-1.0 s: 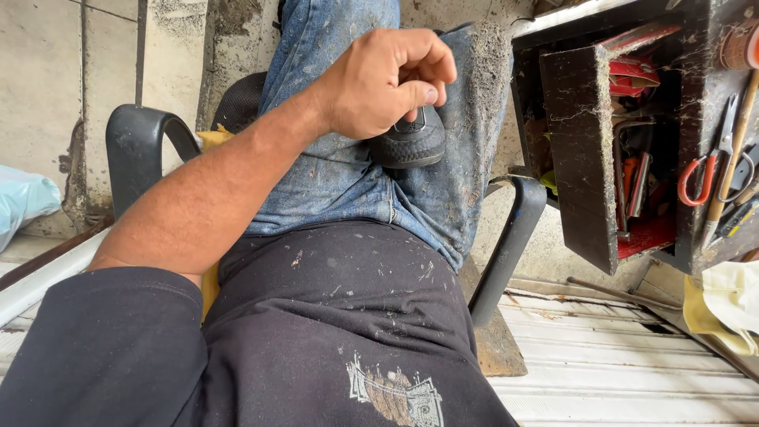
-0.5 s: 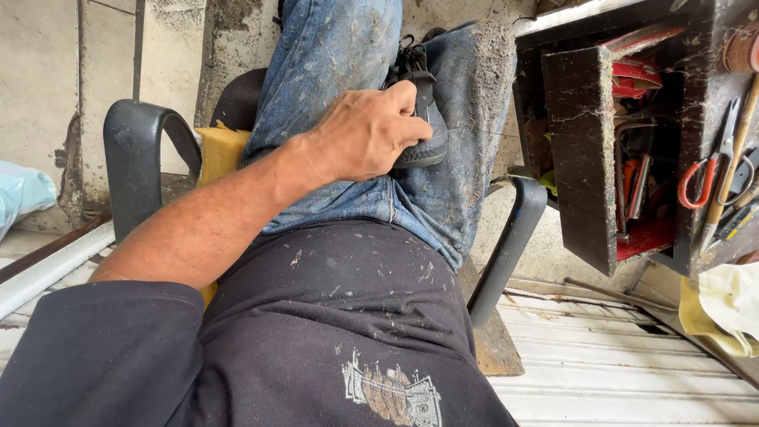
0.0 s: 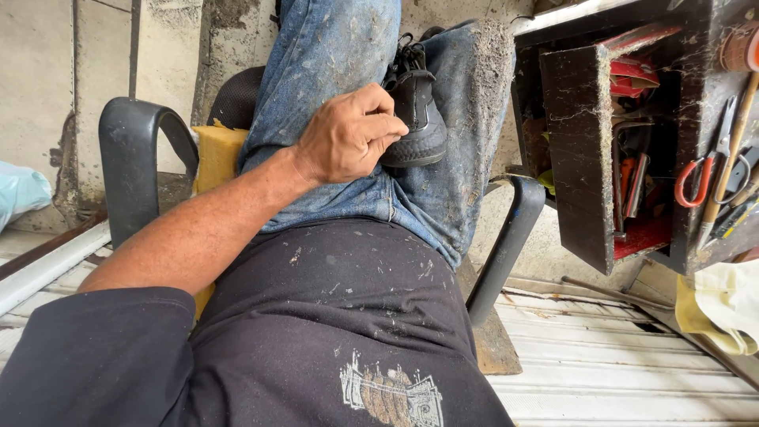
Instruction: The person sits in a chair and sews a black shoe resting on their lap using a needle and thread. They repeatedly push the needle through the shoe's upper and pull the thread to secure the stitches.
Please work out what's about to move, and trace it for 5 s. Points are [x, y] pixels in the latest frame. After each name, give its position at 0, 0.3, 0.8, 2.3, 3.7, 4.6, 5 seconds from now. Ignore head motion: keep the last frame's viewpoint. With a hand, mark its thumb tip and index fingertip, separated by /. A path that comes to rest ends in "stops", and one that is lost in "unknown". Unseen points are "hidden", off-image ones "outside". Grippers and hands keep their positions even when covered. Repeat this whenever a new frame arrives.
sewing needle with thread: hidden hidden [544, 122] [535, 78] [421, 130] [461, 153] [467, 154]
left hand: [400, 131]/[397, 136] [394, 140]/[398, 137] [402, 154]/[398, 139] [406, 132]/[414, 131] [397, 119]/[429, 71] [400, 128]/[423, 79] [402, 127]/[425, 80]
right hand: [695, 220]/[693, 216] [459, 155]/[452, 158] [527, 144]/[510, 144] [527, 101]/[518, 98] [439, 131]/[434, 138] [459, 161]/[473, 161] [463, 162]/[478, 163]

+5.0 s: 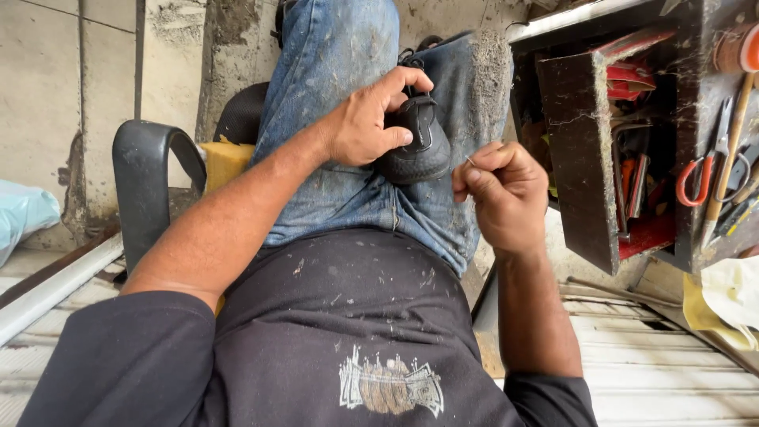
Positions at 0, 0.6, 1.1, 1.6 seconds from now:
sewing needle with thread: [471, 163] [466, 131] [436, 143] [425, 141]
right hand: [466, 170]/[482, 171] [466, 141]/[476, 139] [447, 147]/[444, 146] [440, 145]/[434, 140]

